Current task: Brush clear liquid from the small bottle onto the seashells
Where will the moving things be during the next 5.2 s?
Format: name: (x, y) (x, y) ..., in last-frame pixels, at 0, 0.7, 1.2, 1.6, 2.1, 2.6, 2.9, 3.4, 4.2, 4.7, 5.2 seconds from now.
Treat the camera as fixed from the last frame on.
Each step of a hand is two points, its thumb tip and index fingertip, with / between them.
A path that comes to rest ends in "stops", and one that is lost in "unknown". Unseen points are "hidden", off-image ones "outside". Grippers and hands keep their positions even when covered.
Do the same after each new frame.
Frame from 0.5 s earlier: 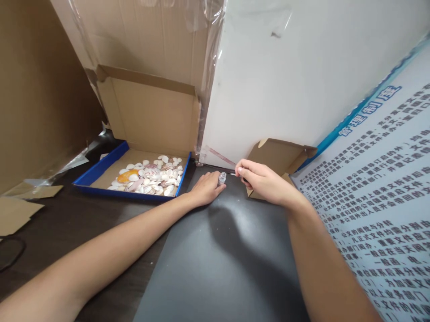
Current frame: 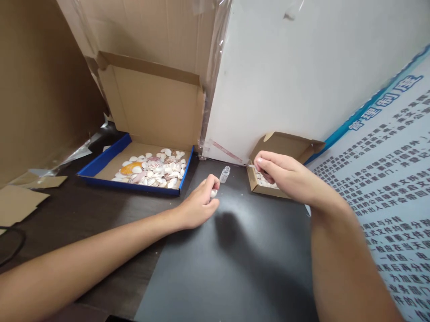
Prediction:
black bottle cap with brush: (254, 166) (234, 214) (229, 218) (228, 219) (230, 221) (227, 225) (226, 227) (230, 220) (227, 226) (229, 228) (227, 230)
small white seashell: (214, 193) (211, 208) (214, 208) (213, 210) stops
left hand: (213, 200)/(215, 192) (219, 211)/(217, 208) (218, 212)/(220, 210) (216, 215)/(218, 213) (216, 217)/(212, 216) (214, 217)/(212, 216) (215, 218)/(211, 217) (217, 217)/(209, 217) stops
right hand: (257, 161)/(264, 174) (236, 218)/(233, 228) (229, 224)/(229, 233) (227, 226)/(227, 233) (228, 227)/(228, 235) (226, 231)/(226, 237) (225, 233)/(225, 239) (227, 229)/(226, 235) (225, 233)/(223, 236) (224, 236)/(218, 230) (223, 239)/(216, 231)

